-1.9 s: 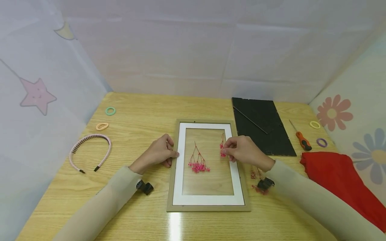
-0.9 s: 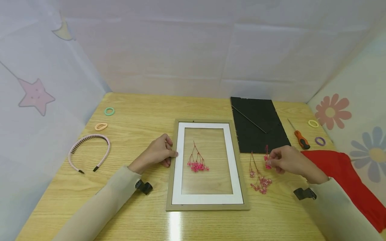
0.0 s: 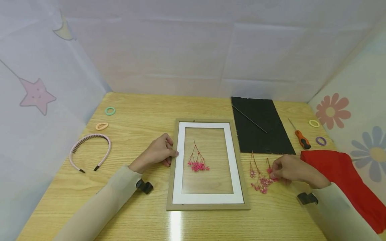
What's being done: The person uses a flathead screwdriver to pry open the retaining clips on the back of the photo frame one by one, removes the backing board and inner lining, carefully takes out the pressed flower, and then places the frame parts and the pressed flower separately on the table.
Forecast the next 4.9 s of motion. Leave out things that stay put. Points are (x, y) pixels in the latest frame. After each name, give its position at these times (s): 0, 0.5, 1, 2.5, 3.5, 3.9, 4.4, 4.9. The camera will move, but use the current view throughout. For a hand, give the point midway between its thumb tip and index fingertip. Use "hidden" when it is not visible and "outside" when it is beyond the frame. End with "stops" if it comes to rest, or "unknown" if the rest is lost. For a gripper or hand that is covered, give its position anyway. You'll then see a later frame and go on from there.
fan-shaped pink pressed flower sprig: (198, 160) (198, 160) (198, 160) (196, 164) (201, 165) (206, 158) (249, 144) (291, 165)
right hand: (267, 178) (269, 170) (248, 146) (194, 161) (197, 161) (203, 154) (247, 141) (288, 164)

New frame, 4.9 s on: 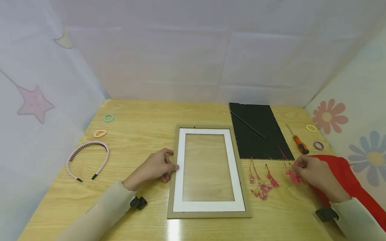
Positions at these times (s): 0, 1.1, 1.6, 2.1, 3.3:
fan-shaped pink pressed flower sprig: (290, 169) (292, 184) stops
left hand: (171, 160) (170, 166) stops
right hand: (287, 169) (212, 209) (212, 213) (212, 215) (212, 202)

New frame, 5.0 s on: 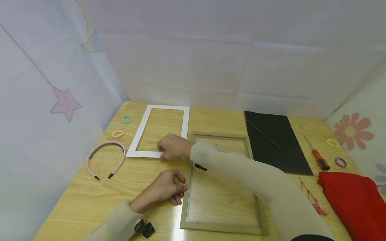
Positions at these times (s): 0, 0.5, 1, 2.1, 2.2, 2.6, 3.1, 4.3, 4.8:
left hand: (181, 186) (182, 185) (183, 185) (186, 193) (186, 191) (183, 187) (182, 183) stops
right hand: (155, 157) (157, 158) (167, 155) (256, 201) (256, 201) (259, 195) (264, 193) (245, 172) (251, 172)

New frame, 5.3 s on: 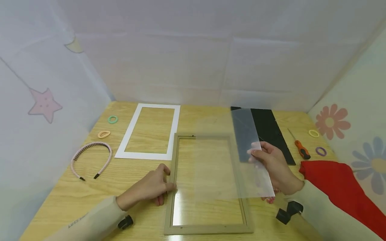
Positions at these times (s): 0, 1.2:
clear plastic sheet: (228, 153) (210, 86)
right hand: (245, 148) (221, 91)

